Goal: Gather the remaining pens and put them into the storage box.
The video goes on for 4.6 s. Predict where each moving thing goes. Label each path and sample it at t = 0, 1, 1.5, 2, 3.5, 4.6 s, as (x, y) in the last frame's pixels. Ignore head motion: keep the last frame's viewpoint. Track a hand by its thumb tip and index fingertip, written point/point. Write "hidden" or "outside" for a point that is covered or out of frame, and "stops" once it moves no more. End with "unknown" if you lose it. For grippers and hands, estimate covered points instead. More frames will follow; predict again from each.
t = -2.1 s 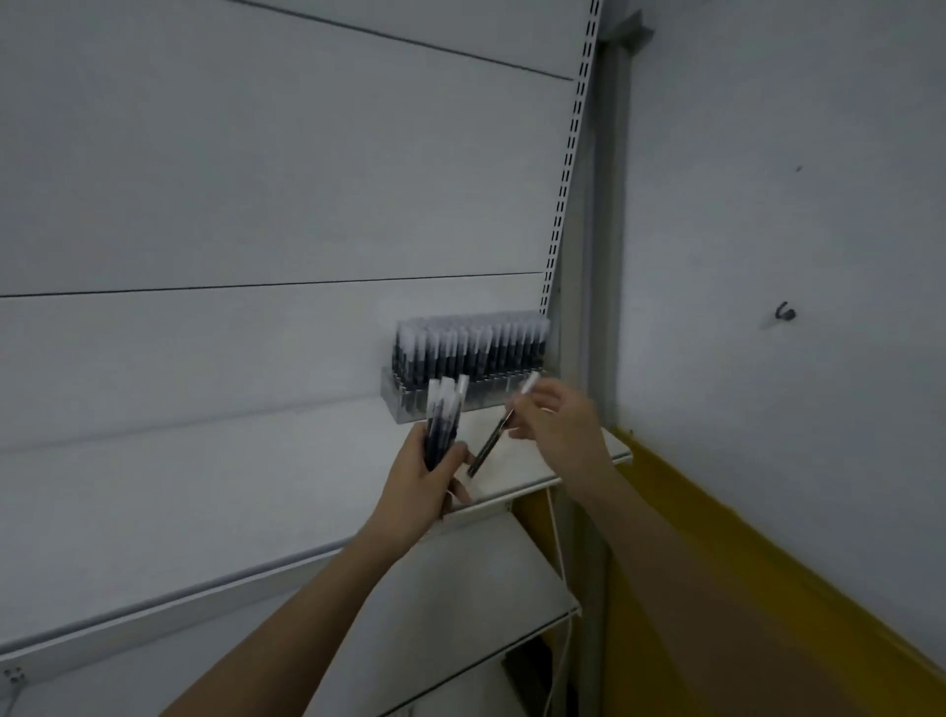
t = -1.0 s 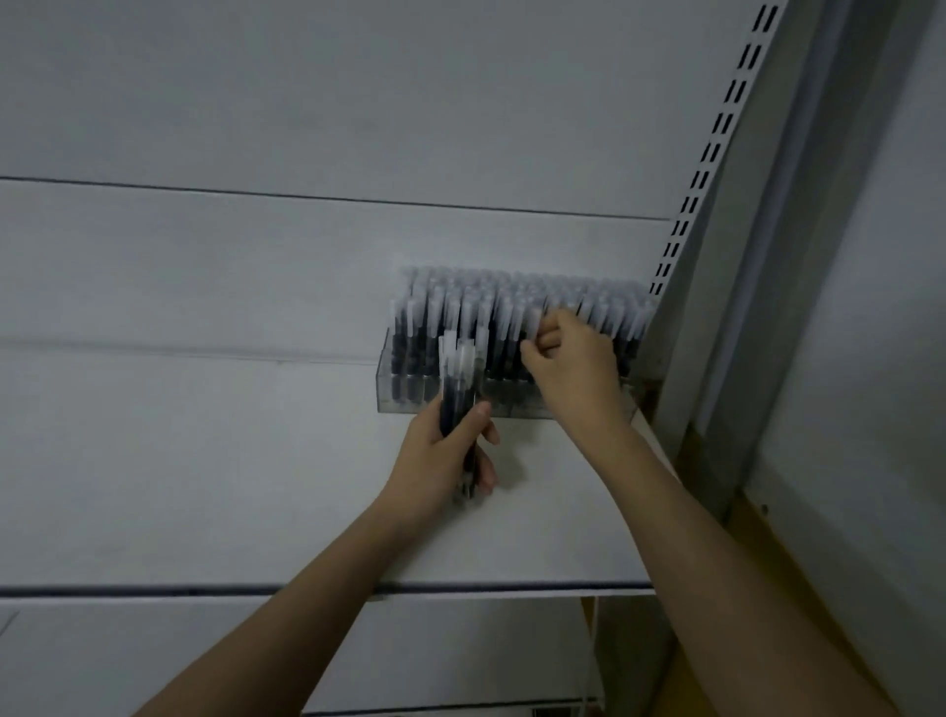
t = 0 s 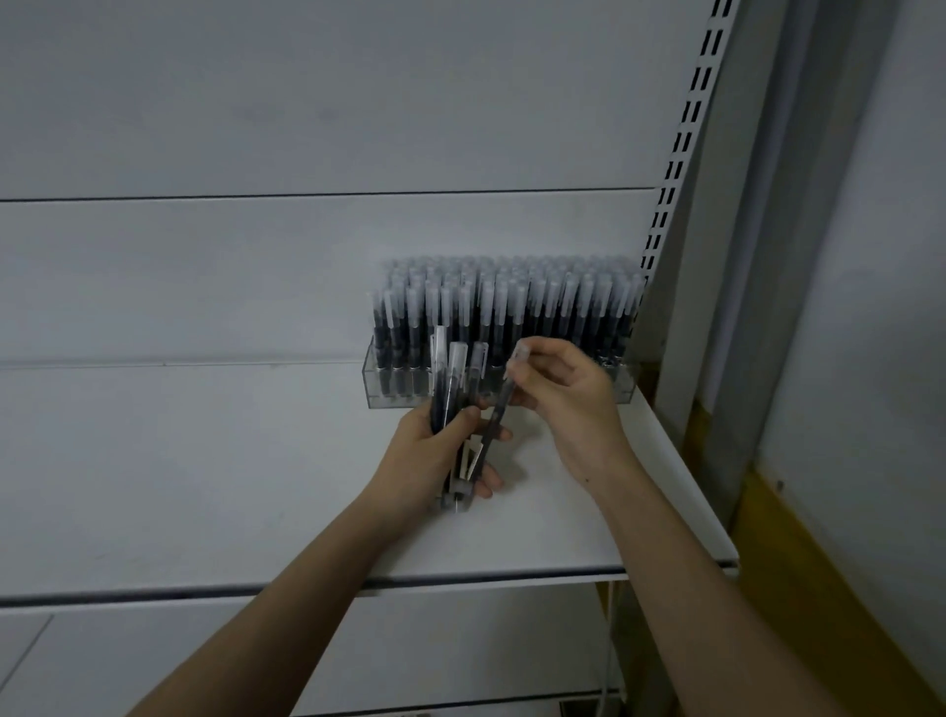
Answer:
bunch of black pens with clear caps: (455, 407) (455, 411) (460, 414) (465, 420) (495, 398) (507, 395)
black pen with clear cap: (495, 414) (540, 310) hidden hidden hidden hidden
left hand: (477, 406)/(490, 410) (476, 405)/(485, 405) (478, 411)/(492, 411) (493, 418)/(504, 433) (519, 388)/(541, 392) (533, 395)/(542, 389)
right hand: (509, 366)/(517, 346) (550, 262)/(556, 243) (543, 339)/(544, 318) (497, 400)/(494, 389) (522, 371)/(519, 372) (563, 328)/(583, 324)

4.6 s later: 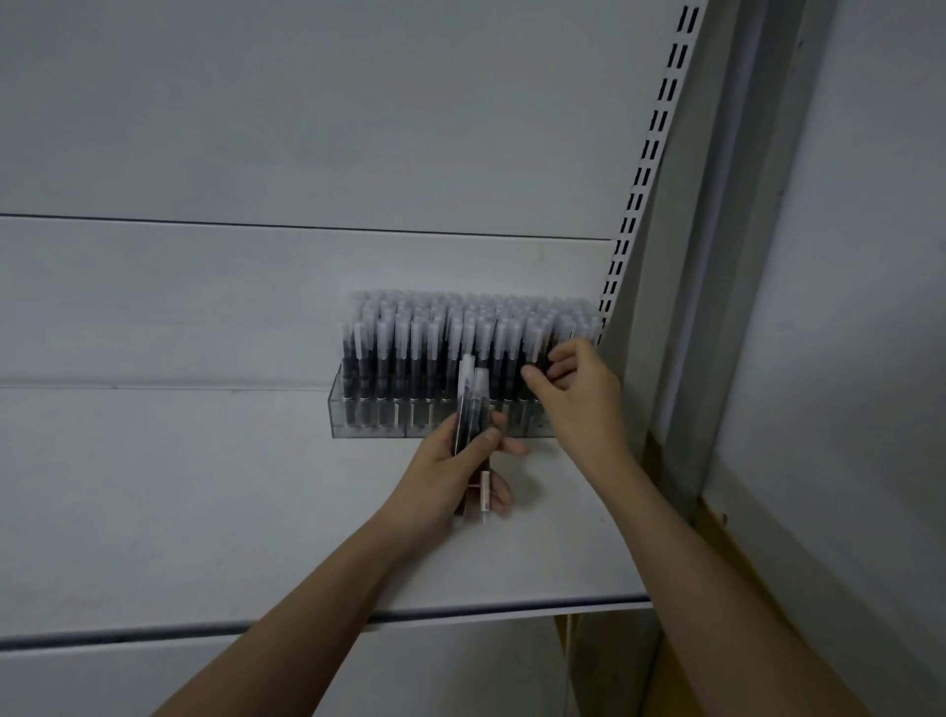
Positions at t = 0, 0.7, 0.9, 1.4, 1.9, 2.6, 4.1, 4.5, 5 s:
bunch of black pens with clear caps: (471, 429) (483, 423) (483, 421) (485, 427) (489, 440) (495, 417) hidden hidden hidden
black pen with clear cap: hidden (574, 349) (564, 351) (555, 370) hidden hidden hidden hidden hidden
black pen with clear cap: hidden hidden hidden hidden (498, 443) (589, 352) hidden hidden hidden
black pen with clear cap: hidden hidden hidden hidden hidden hidden (504, 409) (516, 407) (539, 403)
left hand: (496, 429)/(505, 423) (504, 433)/(510, 446) (496, 433)/(512, 443) (490, 441)/(512, 443) (500, 444)/(516, 445) (508, 426)/(529, 416) (507, 413)/(534, 429) (517, 409)/(542, 428) (537, 406)/(575, 415)
right hand: (526, 365)/(545, 362) (573, 309)/(595, 322) (561, 305)/(587, 323) (539, 324)/(573, 341) (530, 366)/(558, 360) (594, 306)/(618, 312) (611, 307)/(605, 284) (610, 302)/(604, 287) (581, 341)/(585, 313)

